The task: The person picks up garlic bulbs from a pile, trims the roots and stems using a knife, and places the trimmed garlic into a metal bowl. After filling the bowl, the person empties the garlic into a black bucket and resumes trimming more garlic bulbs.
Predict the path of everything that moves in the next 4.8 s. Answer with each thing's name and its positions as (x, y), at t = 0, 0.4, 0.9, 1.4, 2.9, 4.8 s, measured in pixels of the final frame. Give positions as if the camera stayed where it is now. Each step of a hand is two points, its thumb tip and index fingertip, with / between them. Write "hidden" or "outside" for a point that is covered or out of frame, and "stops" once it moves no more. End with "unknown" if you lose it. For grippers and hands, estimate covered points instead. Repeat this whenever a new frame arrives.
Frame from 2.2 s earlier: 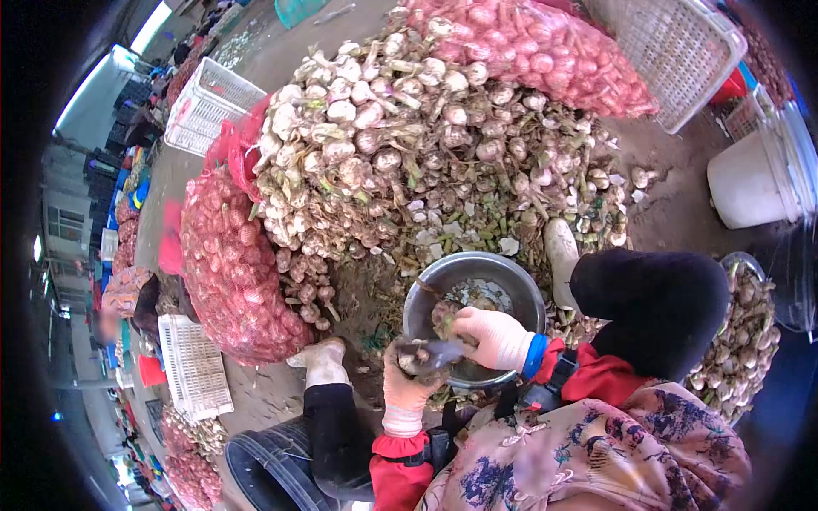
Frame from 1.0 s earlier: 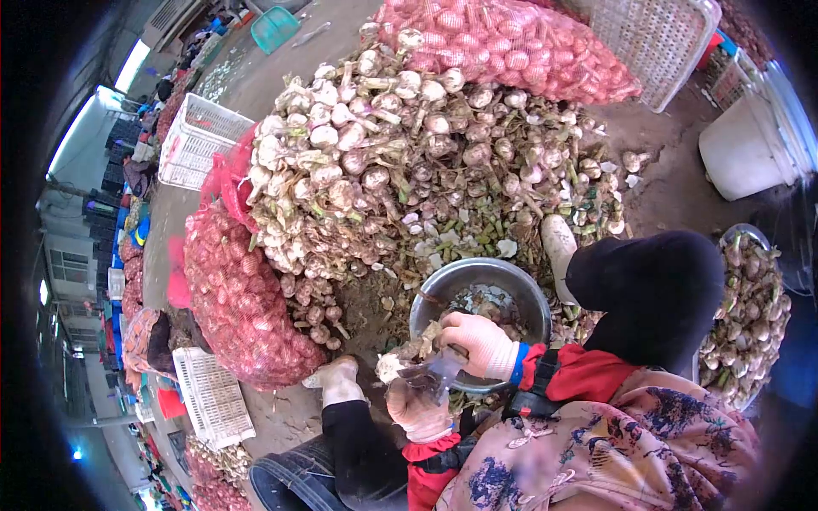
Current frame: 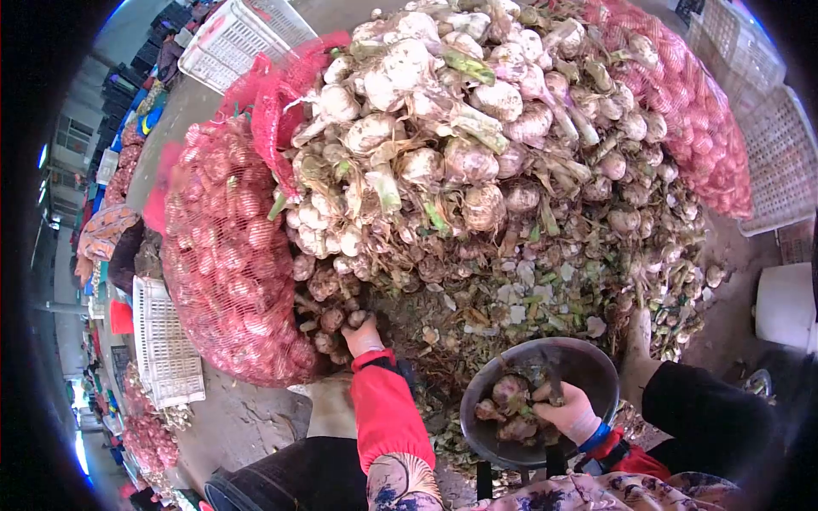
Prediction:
trimming knife: (555, 381) (519, 423) (514, 493) (558, 459) (560, 372) (553, 399)
garlic bulb with stem: (357, 319) (448, 398) (522, 492) (497, 506) hidden hidden
small garlic bulb: hidden hidden hidden hidden (378, 322) outside
left hand: (370, 314)/(353, 313) (461, 406)/(446, 382) (535, 497)/(513, 475) outside/(499, 495) (399, 343)/(389, 334) outside
right hand: (535, 409)/(537, 398) (528, 435)/(529, 419) (547, 479)/(538, 466) (566, 462)/(567, 452) (538, 400)/(543, 391) (529, 440)/(527, 425)

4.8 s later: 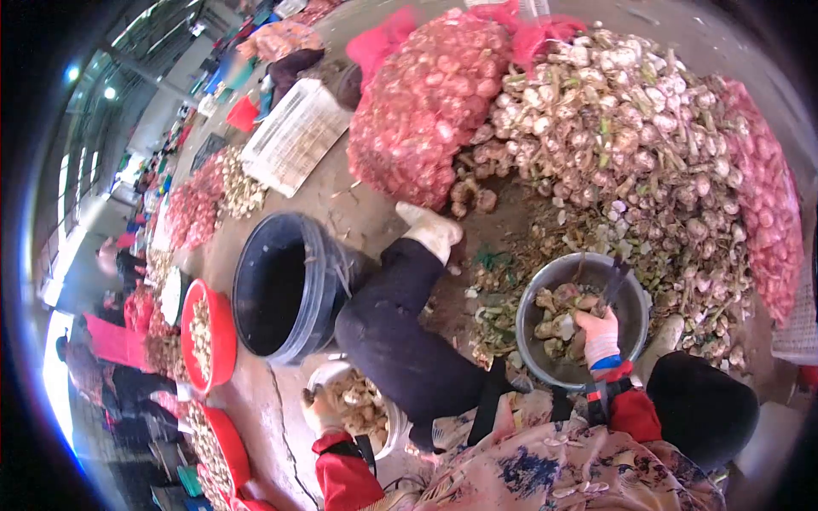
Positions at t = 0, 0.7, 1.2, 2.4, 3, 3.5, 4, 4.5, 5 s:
trimming knife: (611, 286) (617, 276) (614, 274) (625, 275) (618, 276) (614, 273) (631, 292) (661, 333) (646, 323)
handful of garlic bulbs: hidden (492, 135) (524, 141) (577, 191) (577, 191) (577, 191) hidden hidden hidden
garlic bulb with stem: hidden hidden hidden hidden hidden (506, 215) (561, 308) (593, 360) (574, 326)
left hand: (322, 388)/(313, 382) (482, 165)/(472, 162) (500, 182)/(494, 168) (459, 212)/(457, 212) (518, 217)/(515, 203) (500, 230)/(489, 222) (566, 332)/(566, 292) (596, 388)/(603, 335) (584, 354)/(581, 310)
right hand: (577, 314)/(581, 302) (587, 290)/(592, 284) (587, 284)/(593, 280) (596, 285)/(600, 282) (592, 286)/(596, 282) (588, 285)/(592, 281) (604, 324)/(609, 305) (622, 365)/(630, 350) (610, 343)/(617, 333)

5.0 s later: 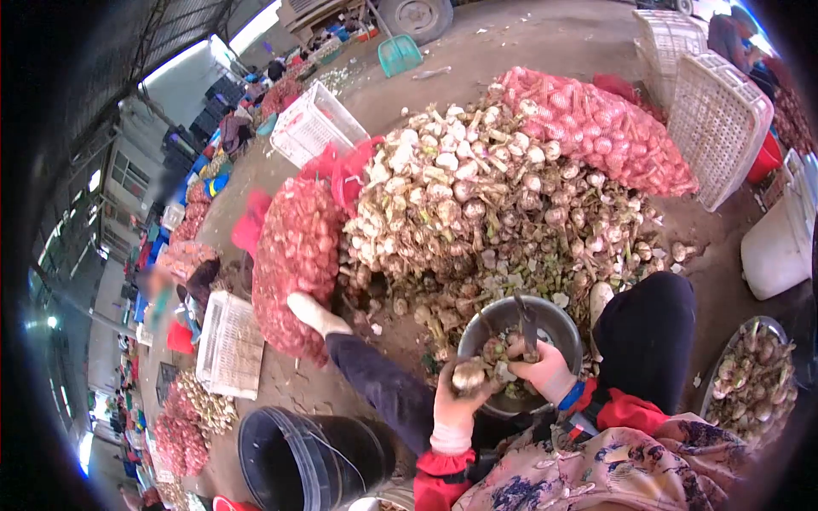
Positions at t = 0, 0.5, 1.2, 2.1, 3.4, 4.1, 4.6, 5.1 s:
trimming knife: (528, 331) (502, 326) (516, 318) (508, 301) (517, 311) (518, 304) (518, 315) (533, 311)
garlic bulb with stem: (468, 376) (435, 395) (435, 322) hidden hidden hidden hidden hidden
small garlic bulb: hidden hidden (308, 341) (327, 352) (350, 307) hidden hidden hidden
garlic bulb with stem: hidden hidden hidden hidden hidden hidden (433, 320) (509, 365)
left hand: (489, 388)/(468, 361) (455, 403)/(431, 379) (446, 331)/(441, 315) (333, 344)/(323, 351) (359, 317)/(361, 311) (370, 285)/(366, 288) (431, 312)/(434, 311) (518, 380)/(502, 349)
right hand: (510, 365)/(510, 355) (484, 360)/(486, 352) (503, 349)/(501, 336) (493, 332)/(498, 324) (500, 339)/(500, 332) (498, 331)/(498, 323) (497, 349)/(498, 337) (519, 347)/(513, 343)

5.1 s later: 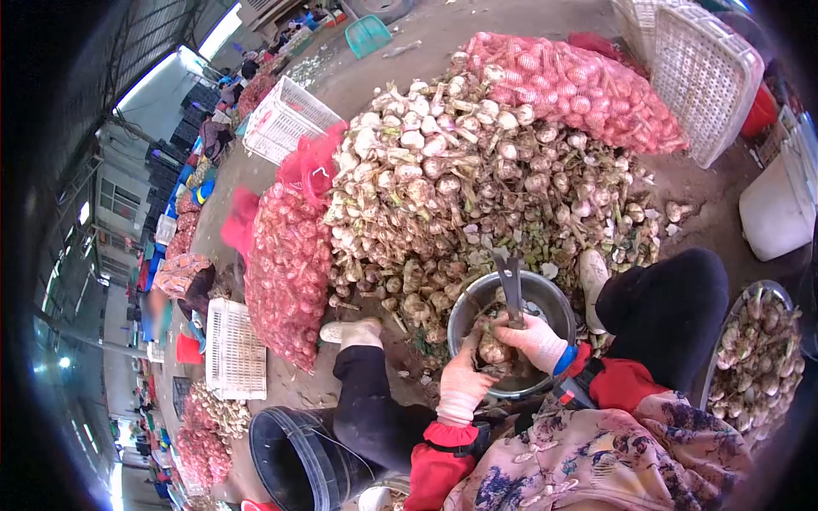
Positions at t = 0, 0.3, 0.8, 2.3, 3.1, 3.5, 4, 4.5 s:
trimming knife: (511, 291) (513, 300) (497, 351) (532, 316) (526, 293) (521, 300) (522, 310) (510, 304)
garlic bulb with stem: (492, 349) (491, 354) (469, 351) (468, 329) hidden hidden hidden hidden
left hand: (502, 364)/(484, 332) (506, 367)/(479, 335) (491, 361)/(469, 333) (478, 333)/(478, 322) (396, 289)/(388, 278) (407, 307)/(395, 302) (396, 325)/(390, 324) (400, 304)/(391, 306)
right hand: (499, 331)/(493, 325) (501, 334)/(498, 327) (515, 352)/(512, 339) (526, 333)/(525, 324) (506, 317)/(509, 312) (503, 326)/(505, 321) (506, 341)/(507, 332) (493, 333)/(496, 326)

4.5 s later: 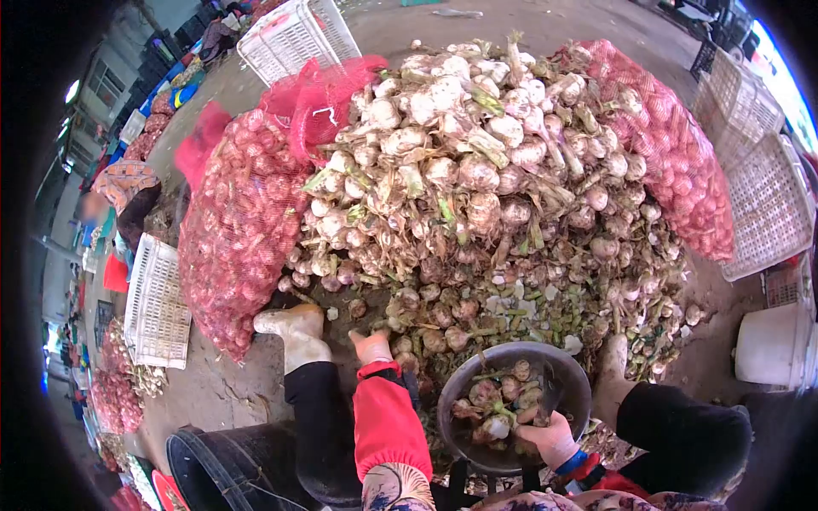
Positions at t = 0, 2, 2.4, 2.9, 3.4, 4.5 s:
trimming knife: (548, 401) (555, 395) (558, 408) (560, 408) (547, 399) (544, 471)
handful of garlic scraps: hidden (401, 298) outside hidden hidden hidden
left hand: (377, 328)/(363, 325) (415, 303)/(398, 287) outside outside/(299, 507) (368, 310)/(355, 300) (543, 481)/(530, 450)
right hand: (519, 430)/(522, 421) (527, 425)/(529, 411) (532, 442)/(532, 425) (535, 442)/(537, 426) (523, 427)/(522, 416) (563, 473)/(562, 462)

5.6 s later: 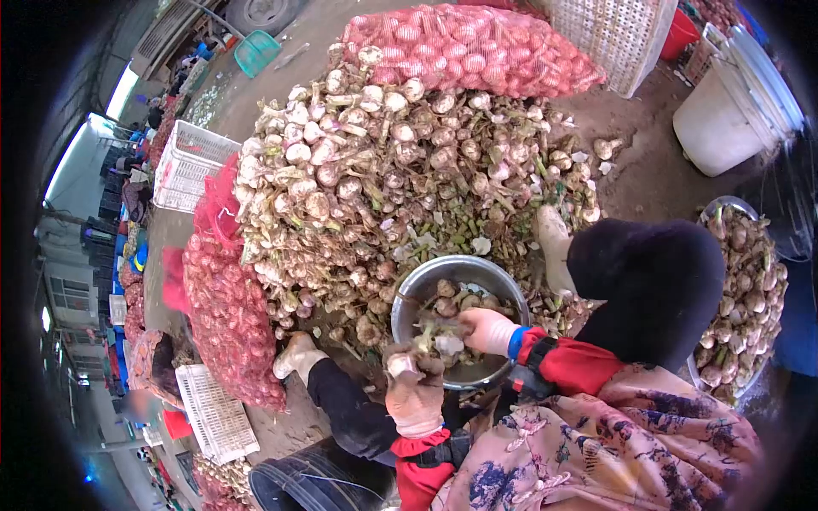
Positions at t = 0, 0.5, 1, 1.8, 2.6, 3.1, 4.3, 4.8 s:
trimming knife: (458, 324) (461, 300) (462, 271) (446, 378) (502, 286) (447, 345) (465, 301) (443, 368)
garlic bulb with stem: hidden hidden (378, 267) (428, 364) (442, 378) (404, 349) hidden hidden
garlic bulb with stem: hidden hidden hidden hidden hidden hidden (374, 271) (427, 351)
left hand: (408, 371)/(402, 351) (392, 288)/(382, 277) (374, 270)/(369, 263) (458, 382)/(418, 350) (471, 393)/(428, 354) (399, 355)/(406, 344) (389, 287)/(365, 259) (429, 350)/(414, 331)
right hand: (464, 340)/(458, 325) (455, 319)/(457, 310) (451, 307)/(450, 305) (476, 366)/(467, 353) (508, 297)/(504, 289) (459, 341)/(456, 328) (458, 313)/(457, 304) (478, 349)/(468, 342)

